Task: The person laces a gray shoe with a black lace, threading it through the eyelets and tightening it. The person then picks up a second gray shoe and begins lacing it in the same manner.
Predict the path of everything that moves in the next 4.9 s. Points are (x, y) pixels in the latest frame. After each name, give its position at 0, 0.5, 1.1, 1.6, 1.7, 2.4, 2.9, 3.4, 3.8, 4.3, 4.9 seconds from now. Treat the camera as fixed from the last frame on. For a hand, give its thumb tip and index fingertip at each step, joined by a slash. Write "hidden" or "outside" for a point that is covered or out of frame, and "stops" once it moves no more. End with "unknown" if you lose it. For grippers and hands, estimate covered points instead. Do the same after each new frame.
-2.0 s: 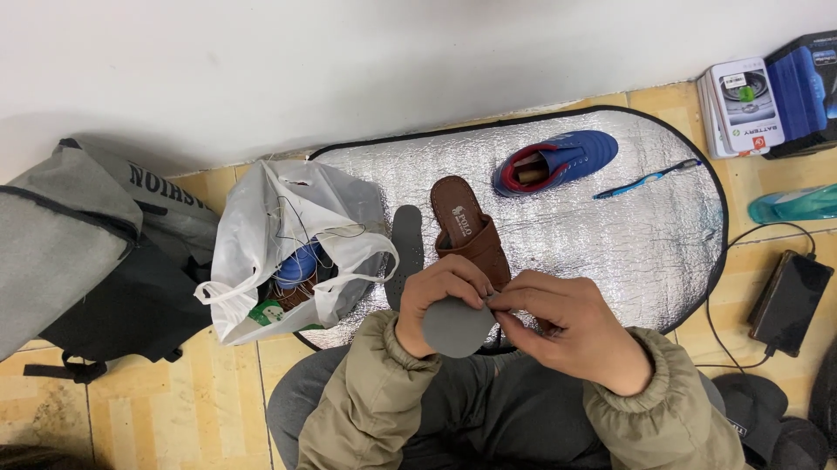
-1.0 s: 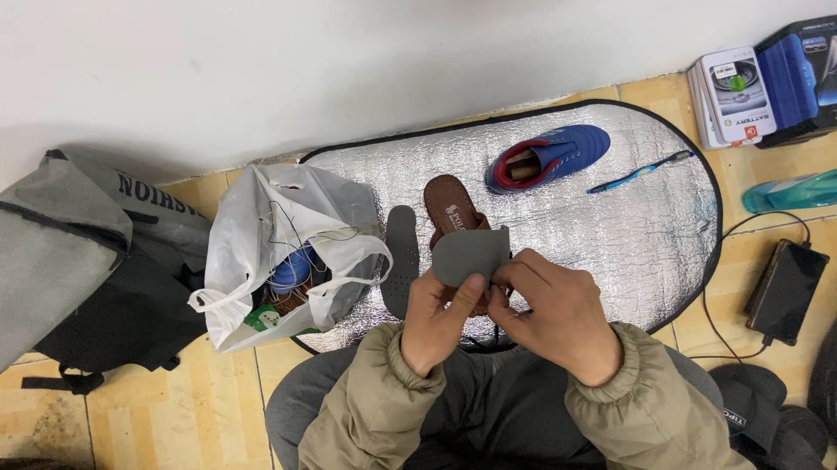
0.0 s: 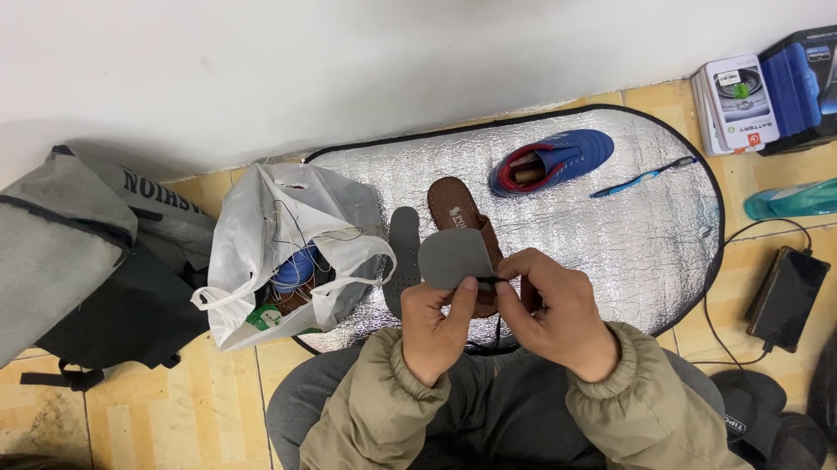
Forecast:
gray insole with punched holes: (460, 258) (463, 256) (463, 260) (464, 259) (462, 256) (475, 256) (447, 244) (479, 258) (444, 239) (475, 253) (432, 236)
black shoelace: (489, 281) (496, 286) (492, 326) (503, 304) (509, 308) (492, 289) (481, 289) (479, 314) (470, 304) (489, 290) (506, 320)
left hand: (475, 275)/(491, 295) (473, 275)/(480, 294) (474, 287)/(482, 279) (472, 282)/(482, 280) (463, 277)/(476, 280) (470, 289)/(484, 268) (448, 271)/(454, 282) (466, 300)/(474, 307) (427, 254)/(440, 264) (464, 269)/(475, 318) (418, 246)/(430, 270)
right hand: (504, 281)/(497, 274) (493, 293)/(487, 270) (497, 277)/(485, 273) (494, 288)/(481, 278) (498, 294)/(482, 285) (484, 298)/(485, 284) (503, 325)/(496, 302) (494, 297)/(494, 286) (529, 405)/(546, 407) (485, 281)/(487, 278) (584, 253)/(580, 254)

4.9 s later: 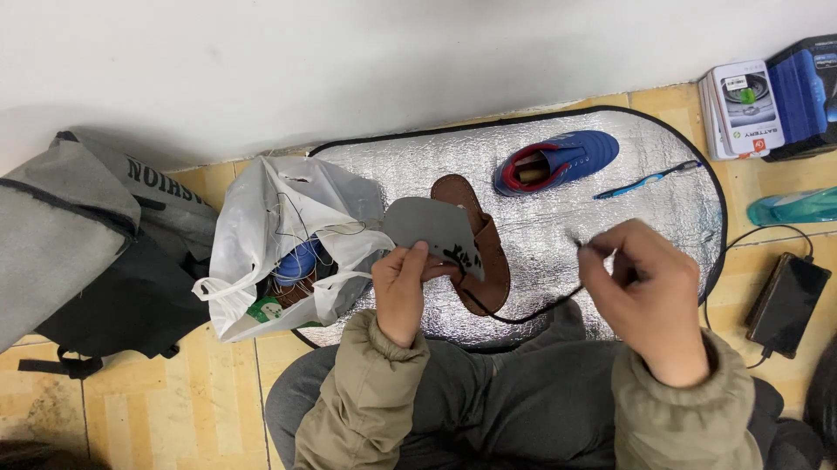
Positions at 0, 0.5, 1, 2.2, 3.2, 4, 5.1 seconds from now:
gray insole with punched holes: (437, 234) (488, 277) (469, 285) stops
black shoelace: (510, 319) (502, 267) (497, 275) (497, 299) (498, 268) stops
left hand: (422, 243)/(434, 268) (463, 293)/(448, 235) (470, 275)/(471, 267) (466, 263)/(475, 274) (470, 274)/(483, 272) (465, 262)/(475, 268) (473, 272)/(484, 273)
right hand: (590, 253)/(586, 254) (511, 274)/(491, 276) (500, 281)/(499, 273) (487, 296)/(483, 302) (490, 286)/(492, 303) (481, 308)/(487, 319) (491, 282)/(490, 304)

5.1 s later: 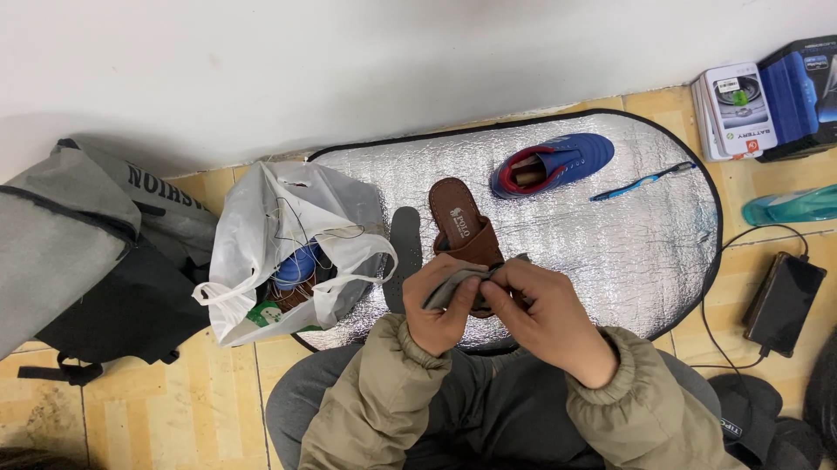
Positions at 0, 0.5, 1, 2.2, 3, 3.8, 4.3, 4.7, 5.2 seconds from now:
gray insole with punched holes: (464, 281) (461, 277) (456, 276) (465, 293) (460, 299) (465, 312) (454, 322) (473, 306) (461, 319)
black shoelace: (494, 269) (487, 275) (481, 264) (509, 299) (517, 297) (481, 325) (465, 337) (488, 319) (480, 334)
left hand: (471, 273)/(482, 274) (474, 275)/(480, 269) (471, 264)/(477, 273) (476, 278)/(487, 289) (466, 301)/(459, 294) (470, 298)/(465, 298) (451, 309)/(463, 307) (466, 295)/(462, 301) (453, 304)/(464, 309)
right hand: (489, 282)/(488, 305) (488, 301)/(488, 302) (482, 288)/(480, 300) (513, 286)/(503, 298) (508, 313)/(498, 303) (491, 309)/(479, 305) (483, 325)/(468, 317) (507, 285)/(488, 290) (489, 314)/(473, 315)

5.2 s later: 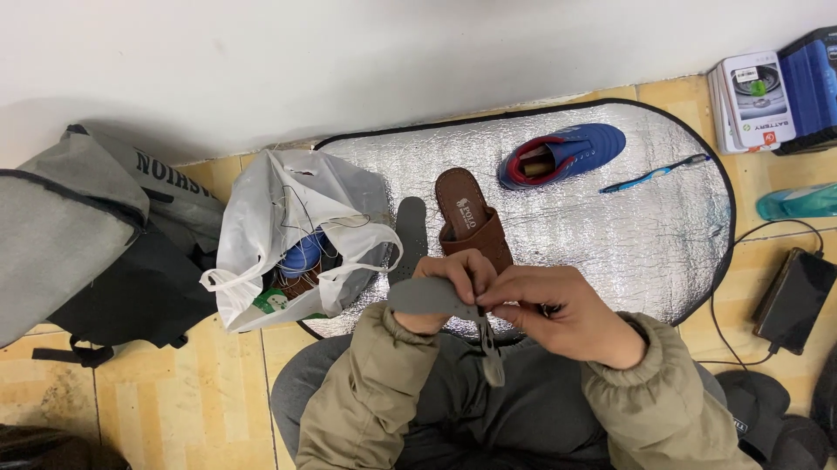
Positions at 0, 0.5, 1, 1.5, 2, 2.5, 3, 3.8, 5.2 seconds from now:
gray insole with punched holes: (466, 311) (462, 315) (476, 335) (475, 336) (487, 348) (488, 343) stops
black shoelace: (485, 326) (470, 337) (470, 350) (479, 345) (491, 345) (493, 339) stops
left hand: (458, 296)/(469, 301) (472, 319)/(470, 305) (489, 311)/(484, 308) (479, 291)/(484, 286) (488, 295)/(489, 290) (486, 288)/(484, 284) (481, 282)/(482, 280) stops
right hand: (495, 307)/(478, 307) (489, 330)/(482, 316) (500, 303)/(496, 312) (510, 296)/(495, 292) (515, 279)/(495, 273) (509, 273)/(489, 282) (505, 269)/(490, 285) (501, 287)/(492, 282) (506, 267)/(505, 268)

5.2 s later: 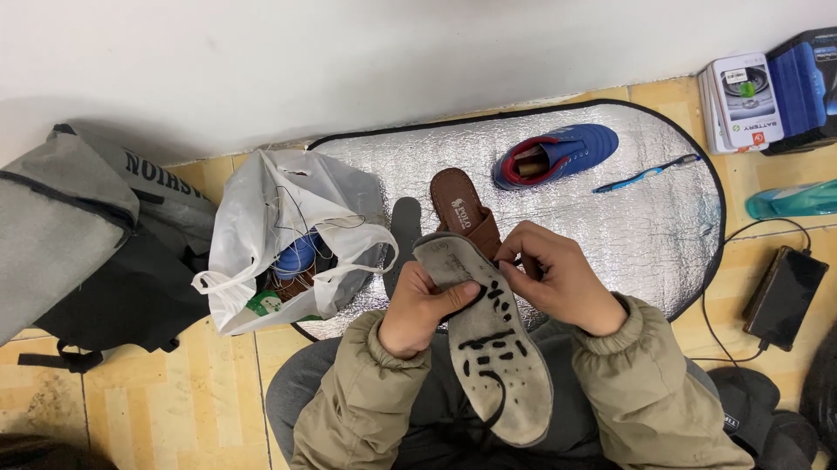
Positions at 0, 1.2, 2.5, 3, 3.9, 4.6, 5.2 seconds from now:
gray insole with punched holes: (487, 336) (474, 343) (484, 348) (486, 348) (480, 347) (484, 352) (480, 355)
black shoelace: (490, 333) (476, 342) (487, 348) (488, 348) (484, 349) (487, 345) (487, 355)
left hand: (475, 282)/(478, 274) (474, 294)/(478, 278) (476, 290)/(483, 288) (489, 297)/(484, 288) (496, 308)/(484, 292) (485, 293)/(487, 297) (485, 305)/(485, 301)
right hand: (502, 264)/(500, 264) (495, 284)/(485, 284) (497, 292)/(485, 282) (501, 294)/(488, 288) (497, 299)/(501, 263) (500, 284)/(493, 290) (498, 281)/(486, 278)

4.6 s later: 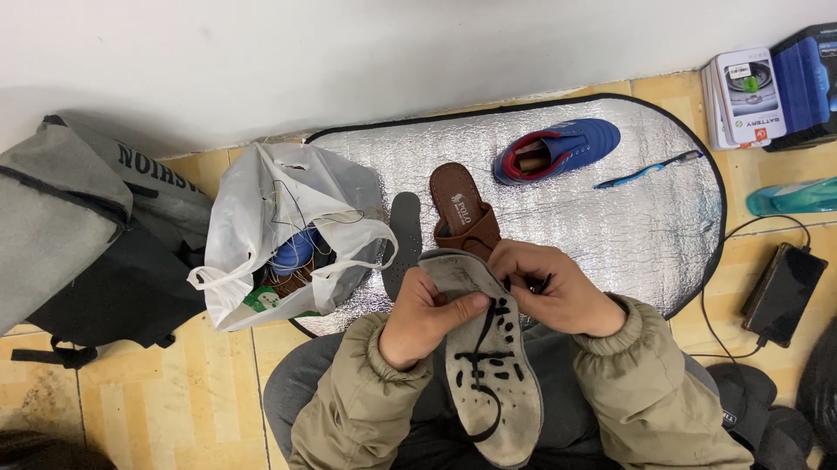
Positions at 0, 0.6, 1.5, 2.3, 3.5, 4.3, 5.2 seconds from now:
gray insole with punched holes: (485, 352) (481, 355) (483, 297) (476, 284) (470, 280) (478, 274) (481, 259)
black shoelace: (488, 345) (487, 355) (502, 313) (482, 245) (496, 268) (471, 230) (475, 245)
left hand: (486, 292)/(488, 296) (487, 304)/(486, 300) (479, 275)/(473, 269) (493, 268)/(498, 267) (480, 268)/(476, 270) (419, 264)/(464, 232) (476, 296)/(485, 287)
right hand: (502, 283)/(494, 289) (499, 279)/(487, 276) (508, 277)/(498, 282) (506, 265)/(499, 263) (505, 276)/(507, 265) (522, 259)/(509, 261) (513, 301)/(484, 276)

